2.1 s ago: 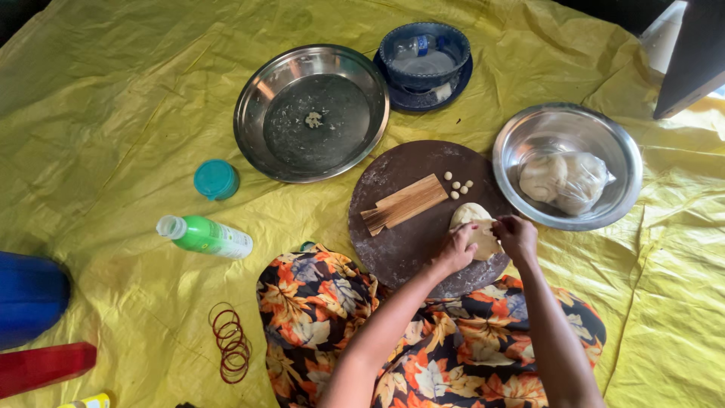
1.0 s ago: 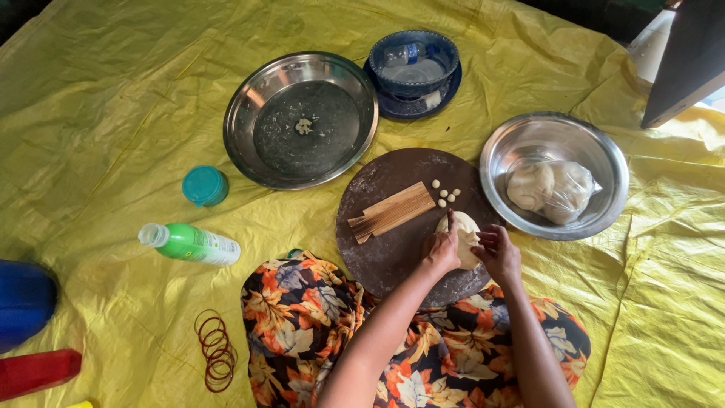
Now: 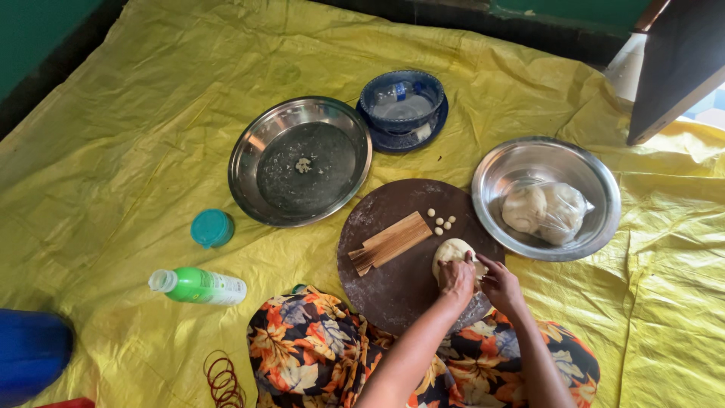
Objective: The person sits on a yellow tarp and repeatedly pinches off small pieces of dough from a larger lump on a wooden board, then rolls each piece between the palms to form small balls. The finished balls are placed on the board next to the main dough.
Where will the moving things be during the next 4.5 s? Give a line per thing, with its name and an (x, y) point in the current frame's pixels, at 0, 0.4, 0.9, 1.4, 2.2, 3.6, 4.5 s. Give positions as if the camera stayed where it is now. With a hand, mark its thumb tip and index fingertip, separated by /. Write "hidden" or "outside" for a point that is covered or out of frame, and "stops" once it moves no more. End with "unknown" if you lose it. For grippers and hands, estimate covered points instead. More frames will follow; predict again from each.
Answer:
large lump of dough: (455, 260) (454, 259) (455, 261) (436, 253) stops
small dough ball: hidden hidden (487, 275) hidden hidden (449, 267) (445, 268)
left hand: (463, 271)/(469, 248) (456, 277)/(466, 254) (457, 274)/(464, 252) (451, 248)/(474, 243) (455, 274)/(452, 238) (450, 276)/(449, 264) (441, 269)/(441, 263)
right hand: (483, 284)/(479, 255) (476, 278)/(480, 271) (501, 282)/(493, 268) (437, 265)/(466, 244) (482, 258)/(457, 241) (452, 273)/(454, 269) (449, 273)/(450, 265)

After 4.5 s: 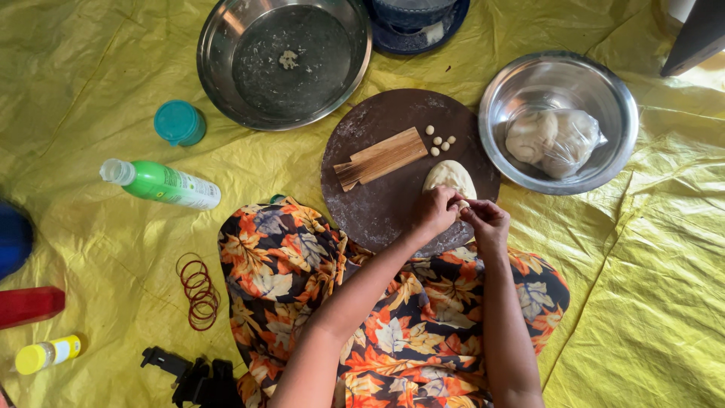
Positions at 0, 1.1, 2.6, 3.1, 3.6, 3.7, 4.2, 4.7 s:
small dough ball: (462, 205) (464, 203) hidden (471, 205) (476, 206) (477, 203) (476, 202) (481, 196)
left hand: (459, 206)/(460, 200) (462, 205)/(459, 198) (456, 211)/(451, 203) (451, 186)/(447, 199) (453, 196)/(451, 199) (453, 195)/(452, 199) (454, 196)/(452, 200) (454, 202)/(454, 202)
right hand: (465, 209)/(467, 201) (466, 207)/(467, 200) (449, 223)/(454, 198) (470, 210)/(473, 201) (477, 208)/(479, 202) (481, 208)/(481, 199) (484, 206)/(484, 199) (483, 204)/(485, 192)

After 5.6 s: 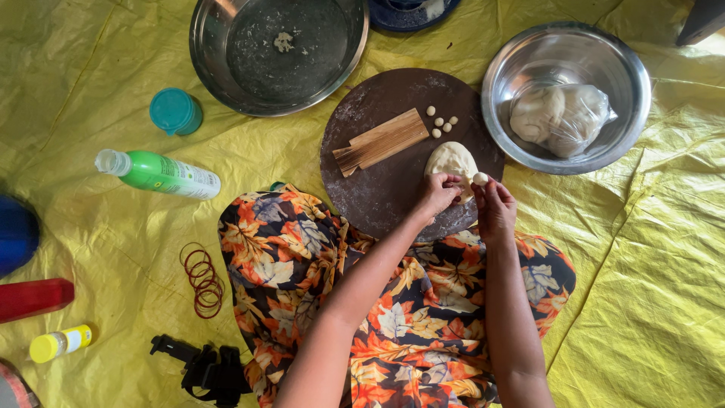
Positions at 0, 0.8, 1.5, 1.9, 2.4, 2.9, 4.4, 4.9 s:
small dough ball: (480, 179) (473, 183) hidden hidden (465, 190) hidden (468, 190) (464, 188)
left hand: (462, 188)/(462, 182) (466, 181)/(472, 182) (452, 196)/(455, 196) (455, 195)/(455, 191) (465, 193)/(468, 182) (459, 193)/(459, 187) (464, 188)/(458, 189) (466, 189)/(464, 185)
right hand: (492, 182)/(486, 176) (477, 185)/(474, 175) (457, 208)/(457, 182) (461, 199)/(464, 190) (471, 192)/(473, 182) (458, 201)/(459, 183) (459, 202)/(463, 182) (483, 185)/(468, 203)

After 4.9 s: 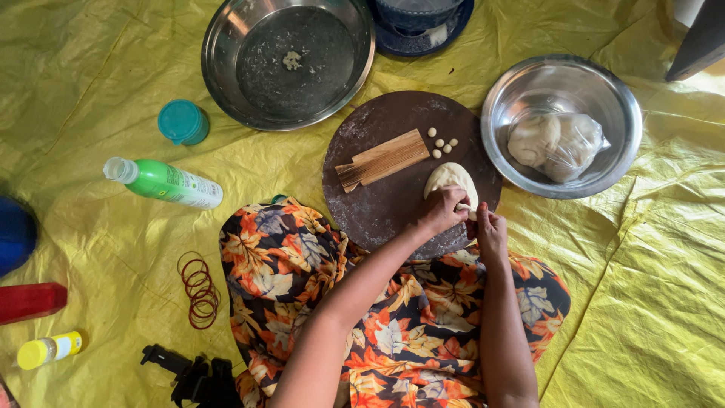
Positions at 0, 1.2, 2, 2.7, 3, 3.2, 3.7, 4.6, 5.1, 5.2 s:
small dough ball: (464, 207) hidden hidden (424, 232) (425, 210) (426, 198) (428, 171) (439, 153) (446, 141) (446, 141)
left hand: (466, 209)/(465, 205) (434, 210)/(435, 194) (429, 216)/(429, 217) (437, 218)/(436, 225) (438, 220)/(440, 220) (439, 219)/(440, 218) (427, 175)/(428, 171) (449, 140)/(450, 123) (457, 218)/(465, 177) (456, 218)/(466, 173)
right hand: (483, 206)/(468, 223) (469, 212)/(465, 208) (432, 225)/(433, 215) (439, 232)/(440, 223) (443, 225)/(448, 220) (450, 222)/(444, 224) (458, 205)/(471, 195) (502, 190)/(487, 186) (471, 198)/(488, 196) (478, 198)/(492, 200)

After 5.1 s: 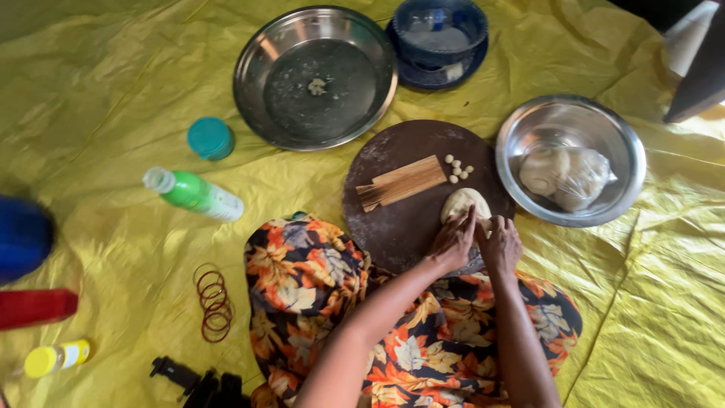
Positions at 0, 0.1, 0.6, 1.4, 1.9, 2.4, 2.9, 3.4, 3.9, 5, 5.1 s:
left hand: (462, 244)/(470, 204) (461, 244)/(470, 201) (463, 241)/(469, 199) (480, 205)/(495, 202) (523, 233)/(533, 215) (512, 215)/(522, 188) (496, 212)/(527, 202) (495, 217)/(532, 206) (485, 222)/(524, 205) (484, 212)/(516, 195) (473, 216)/(528, 219)
right hand: (476, 225)/(491, 224) (481, 225)/(495, 228) (487, 235)/(495, 241) (486, 222)/(493, 206) (552, 213)/(563, 187) (543, 237)/(562, 185) (504, 266)/(545, 212) (478, 278)/(530, 224) (469, 290)/(523, 232) (470, 274)/(519, 234) (491, 230)/(536, 209)

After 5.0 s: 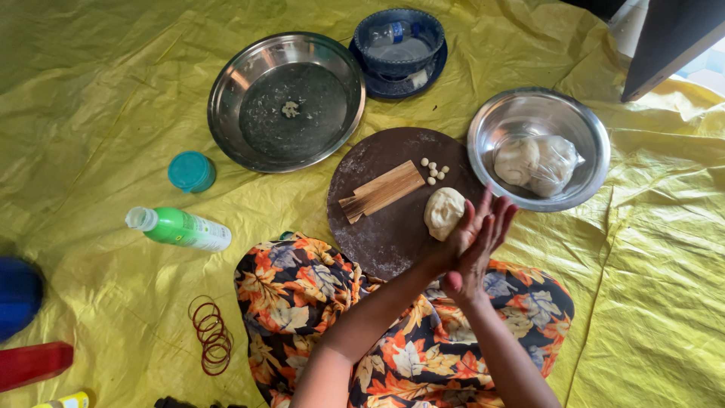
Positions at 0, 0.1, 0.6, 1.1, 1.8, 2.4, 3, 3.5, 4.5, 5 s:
small dough ball: hidden hidden (453, 233) hidden hidden hidden hidden hidden (472, 231) (470, 230)
left hand: (462, 204)/(491, 186) (454, 210)/(505, 207) (436, 209)/(461, 216) (468, 227)/(464, 219) (465, 231)/(464, 227) (474, 240)/(471, 234) (464, 241)/(456, 228) (462, 241)/(453, 234) (462, 225)/(457, 225) (460, 227)/(458, 231)
right hand: (452, 260)/(491, 217) (468, 218)/(505, 193) (487, 226)/(484, 220) (460, 242)/(461, 233) (473, 242)/(472, 234) (476, 241)/(474, 234) (455, 249)/(457, 230) (457, 248)/(458, 229) (482, 233)/(478, 227) (473, 237)/(477, 224)

